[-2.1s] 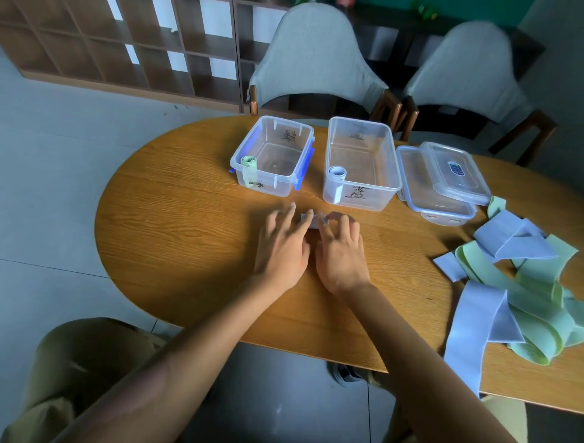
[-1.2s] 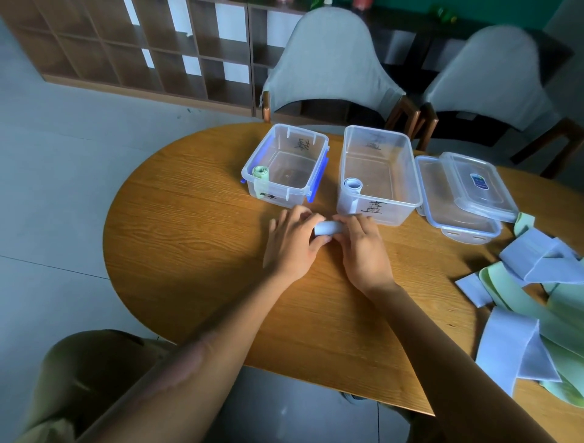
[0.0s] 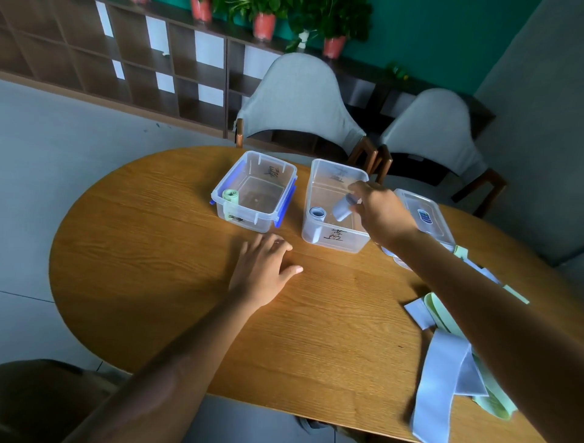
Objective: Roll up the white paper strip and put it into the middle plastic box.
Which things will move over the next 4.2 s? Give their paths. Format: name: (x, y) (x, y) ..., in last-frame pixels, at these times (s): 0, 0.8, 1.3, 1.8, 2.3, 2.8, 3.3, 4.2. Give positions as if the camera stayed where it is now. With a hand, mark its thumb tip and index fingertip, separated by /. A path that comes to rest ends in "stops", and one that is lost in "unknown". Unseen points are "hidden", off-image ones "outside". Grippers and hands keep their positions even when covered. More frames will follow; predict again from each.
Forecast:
pale blue-white strip: (344, 207) (330, 235) stops
pale blue-white strip: (420, 312) (420, 312) (420, 312) (420, 312) (420, 312) (420, 312) (421, 302) (486, 256)
left hand: (300, 265)/(288, 248) (300, 261)/(287, 249) (299, 261)/(287, 249) (298, 261)/(287, 248) (294, 260)/(286, 250) (288, 264)/(287, 252) (296, 275)/(296, 260) (436, 251)/(437, 224)
right hand: (355, 204)/(354, 198) (338, 229)/(329, 223) (341, 223)/(331, 218) (342, 220)/(332, 216) (362, 203)/(358, 206) (421, 285)/(416, 290) (428, 306)/(425, 296) (532, 225)/(516, 203)

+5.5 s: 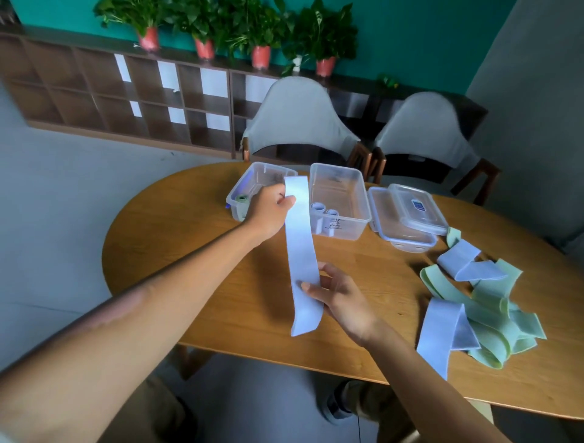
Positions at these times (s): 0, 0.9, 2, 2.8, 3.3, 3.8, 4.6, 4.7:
pale blue-white strip: (302, 256) (298, 287) (297, 293) (297, 291) (297, 292) (297, 290) (297, 282) (297, 280)
left hand: (292, 196)/(287, 208) (285, 250)/(285, 237) (292, 349)/(287, 349) (289, 344)/(282, 341) (292, 345)/(287, 353) (293, 349)/(285, 352) (289, 320)/(285, 317) (287, 313)/(286, 310)
right hand: (302, 285)/(301, 269) (313, 318)/(310, 298) (307, 359)/(309, 356) (309, 348)/(313, 349) (313, 351)/(314, 358) (311, 348)/(312, 354) (309, 321)/(316, 312) (310, 316)/(316, 307)

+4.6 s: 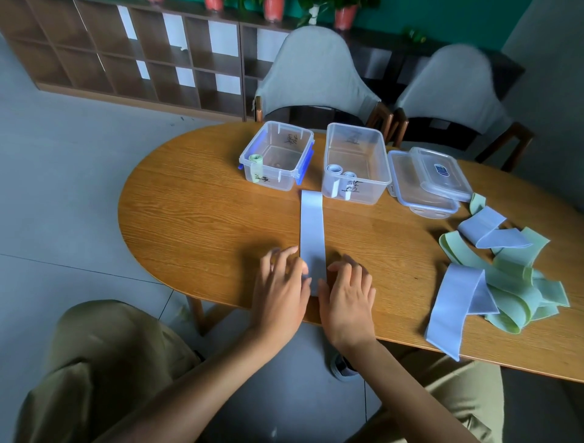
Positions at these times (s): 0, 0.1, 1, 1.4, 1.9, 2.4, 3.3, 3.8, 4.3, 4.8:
pale blue-white strip: (313, 242) (312, 241) (315, 226) (311, 222) (310, 222) (312, 229) (306, 237) stops
left hand: (304, 278)/(301, 275) (303, 272)/(301, 269) (299, 225)/(304, 215) (297, 215)/(303, 211) (307, 255)/(307, 246) (300, 264)/(304, 254) (293, 284)/(296, 253) (296, 281)/(299, 253) (286, 284)/(278, 250) (291, 285)/(296, 254)
right hand: (324, 280)/(332, 272) (325, 276)/(331, 267) (338, 230)/(339, 210) (331, 213)/(334, 199) (333, 212)/(331, 196) (349, 249)/(346, 241) (325, 278)/(328, 263) (331, 283)/(334, 256) (330, 283)/(328, 252) (328, 278)/(325, 251)

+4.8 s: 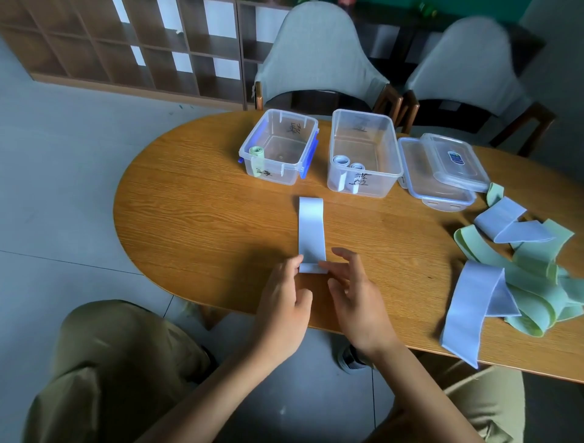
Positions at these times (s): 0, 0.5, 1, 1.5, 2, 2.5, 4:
pale blue-white strip: (312, 236) (312, 230) (312, 224) (311, 221) (310, 215) (310, 213) (307, 231)
left hand: (297, 289)/(302, 256) (292, 285)/(302, 253) (295, 275)/(303, 252) (301, 265)/(305, 231) (297, 239)/(305, 214) (295, 236)/(295, 213) (288, 262)/(295, 233)
right hand: (337, 281)/(333, 253) (330, 282)/(319, 260) (327, 269)/(318, 243) (339, 252)/(332, 233) (329, 254)/(321, 233) (325, 240)/(320, 214) (311, 267)/(311, 246)

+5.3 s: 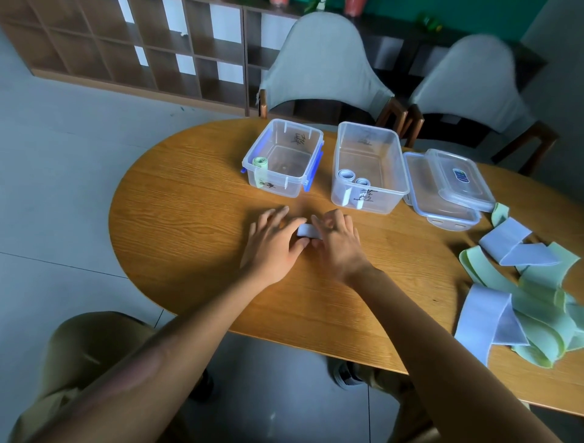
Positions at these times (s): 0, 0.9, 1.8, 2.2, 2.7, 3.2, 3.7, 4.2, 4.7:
pale blue-white strip: (308, 231) (314, 226) (382, 180) (375, 195) (374, 196) (382, 200) stops
pale blue-white strip marked 20: (483, 320) (483, 320) (483, 320) (483, 320) (483, 320) (483, 320) (483, 320) (482, 367) (496, 348)
right hand: (316, 238)/(314, 215) (326, 226)/(324, 209) (388, 177)/(382, 162) (381, 188)/(369, 171) (385, 187)/(374, 175) (400, 164)/(384, 165) (429, 237)/(421, 235) (452, 356)/(463, 333) (463, 365)/(463, 344)

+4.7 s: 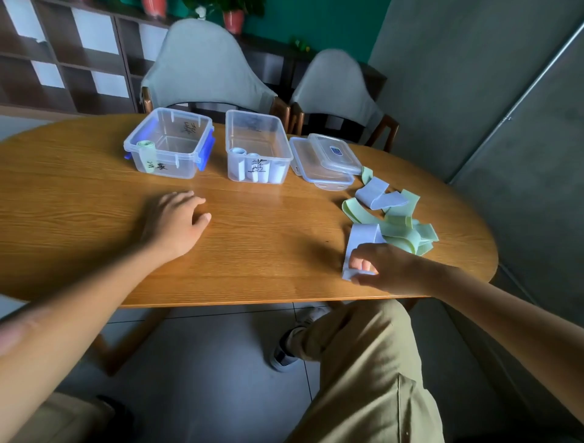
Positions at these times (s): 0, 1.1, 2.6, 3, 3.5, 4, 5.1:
pale blue-white strip marked 20: (361, 247) (221, 198) (223, 230) (209, 238) (205, 247) stops
left hand: (208, 214)/(202, 200) (199, 137)/(195, 148) (217, 214)/(222, 212) (216, 260)/(218, 261) (221, 293)/(217, 296) (222, 298)/(215, 301) (211, 288)/(214, 294)
right hand: (349, 277)/(349, 264) (222, 227)/(218, 227) (230, 279)/(231, 232) (241, 272)/(239, 237) (243, 295)/(241, 290) (244, 298)/(243, 297) (248, 282)/(249, 284)

